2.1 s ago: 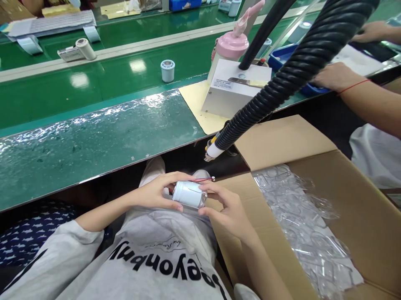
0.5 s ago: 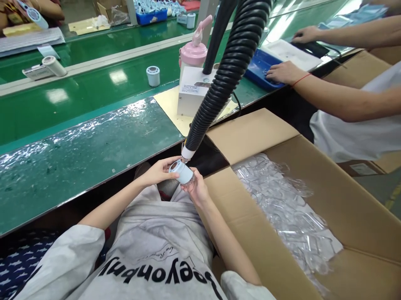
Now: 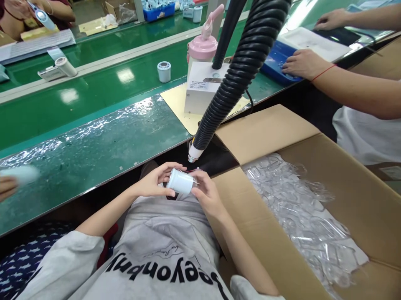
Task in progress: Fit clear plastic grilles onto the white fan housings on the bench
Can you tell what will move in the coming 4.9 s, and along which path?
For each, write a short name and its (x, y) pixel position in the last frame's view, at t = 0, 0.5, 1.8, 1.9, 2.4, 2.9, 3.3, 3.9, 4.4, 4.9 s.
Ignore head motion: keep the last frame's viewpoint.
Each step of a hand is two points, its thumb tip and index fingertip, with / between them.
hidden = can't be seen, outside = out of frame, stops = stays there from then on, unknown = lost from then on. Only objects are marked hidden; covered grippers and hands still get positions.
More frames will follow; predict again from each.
white cylindrical fan housing: (180, 182) (181, 199) (179, 197) (178, 197) (181, 199) (179, 201) (175, 209) (127, 139) (95, 92) (95, 92)
white cylindrical fan housing: (22, 175) (22, 175) (22, 175) (22, 175) (22, 175) (22, 175) (22, 175) (22, 175) (22, 175) (90, 161)
clear plastic grille: (189, 186) (192, 200) (188, 199) (186, 199) (186, 201) (183, 203) (179, 210) (130, 141) (97, 95) (97, 95)
left hand: (175, 197)/(183, 168) (174, 217)/(190, 186) (175, 213)/(185, 184) (176, 211)/(184, 184) (173, 215)/(186, 181) (170, 223)/(181, 179) (166, 233)/(179, 187) unknown
right hand: (190, 187)/(190, 176) (195, 208)/(192, 189) (192, 193)/(188, 194) (193, 201)/(192, 187) (190, 211)/(187, 190) (184, 216)/(187, 194) (188, 214)/(183, 209) (277, 190)/(270, 183) unknown

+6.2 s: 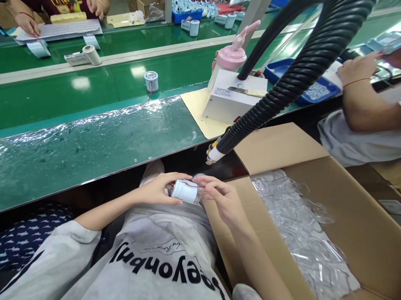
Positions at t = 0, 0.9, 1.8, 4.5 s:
white cylindrical fan housing: (185, 191) (186, 198) (188, 200) (146, 74)
white cylindrical fan housing: hidden (103, 134) (103, 134) (132, 155)
clear plastic grille: (200, 193) (196, 200) (196, 202) (146, 78)
left hand: (184, 206)/(193, 179) (180, 217)/(196, 184) (181, 217)/(198, 186) (136, 139)/(143, 150)
right hand: (201, 189)/(200, 194) (197, 207)/(195, 189) (203, 183)/(188, 196) unknown

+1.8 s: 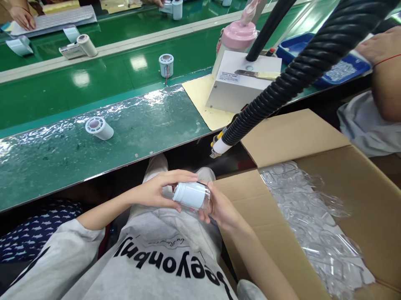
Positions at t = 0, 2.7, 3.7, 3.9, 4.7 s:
white cylindrical fan housing: (190, 196) (172, 48) stops
white cylindrical fan housing: (99, 128) (130, 150) (188, 186) (186, 181) (189, 192)
clear plastic grille: (199, 198) (172, 52) stops
clear plastic grille: hidden hidden (205, 184) (203, 180) (201, 194)
left hand: (183, 213)/(201, 181) (135, 133)/(143, 145) (188, 200)/(197, 174) (187, 196)/(193, 169) (184, 209)/(199, 177)

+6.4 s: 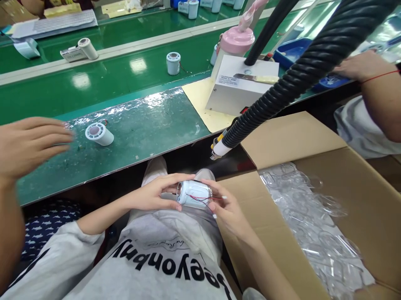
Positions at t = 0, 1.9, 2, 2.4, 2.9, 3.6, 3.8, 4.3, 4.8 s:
white cylindrical fan housing: (194, 193) (138, 68) stops
white cylindrical fan housing: (99, 134) (109, 137) (119, 148) (173, 184) (180, 187) (183, 189) (182, 191) (183, 193) (186, 196)
clear plastic grille: (199, 195) (140, 73) stops
clear plastic grille: hidden hidden (243, 191) (196, 179) (199, 183) (197, 193) (197, 194) (196, 195) (197, 198)
left hand: (185, 212)/(198, 178) (123, 138)/(118, 138) (130, 134)/(137, 146) (184, 184)/(187, 183) (184, 204)/(191, 179) (183, 208)/(194, 174) (182, 211)/(196, 177) (181, 212)/(196, 178) (181, 213)/(197, 181)

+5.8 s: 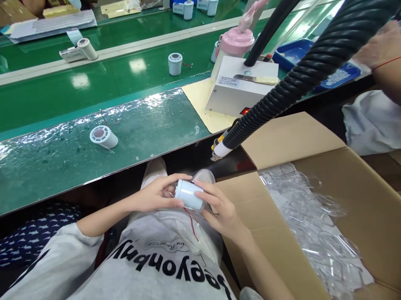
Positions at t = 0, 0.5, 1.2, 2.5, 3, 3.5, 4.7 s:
white cylindrical fan housing: (189, 195) (188, 197) (189, 198) (137, 66) stops
white cylindrical fan housing: (103, 137) (103, 137) (103, 137) (103, 137) (147, 173) (178, 187) (186, 193)
clear plastic grille: (195, 197) (193, 198) (194, 200) (139, 72) stops
clear plastic grille: hidden hidden hidden hidden (232, 198) (198, 185) (199, 196)
left hand: (187, 206)/(194, 179) (181, 211)/(193, 177) (185, 219)/(198, 183) (116, 113)/(99, 109) (155, 154)/(158, 164) (188, 194)/(187, 179) (182, 213)/(196, 179)
right hand: (198, 205)/(194, 195) (193, 211)/(191, 188) (205, 183)/(180, 205) (279, 179)/(280, 190) (239, 197)/(224, 181) (188, 192)/(190, 196) (198, 204)/(195, 185)

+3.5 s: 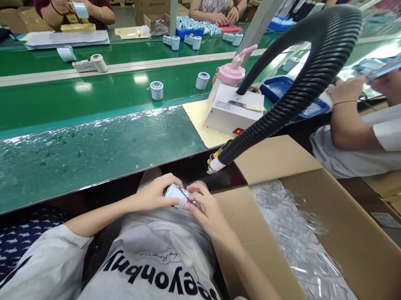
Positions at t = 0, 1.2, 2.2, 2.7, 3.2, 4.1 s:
white cylindrical fan housing: (176, 197) (184, 203) (168, 189) (183, 195) (232, 250) outside
clear plastic grille: (194, 196) (195, 206) (214, 206) (253, 244) outside hidden
left hand: (184, 204)/(184, 190) (178, 223)/(193, 189) (165, 200)/(172, 178) (182, 205)/(185, 186) (219, 262)/(233, 232) (228, 297)/(240, 262)
right hand: (184, 202)/(186, 207) (194, 214)/(192, 196) (222, 218)/(222, 196) (261, 264)/(267, 240) outside (262, 296)/outside

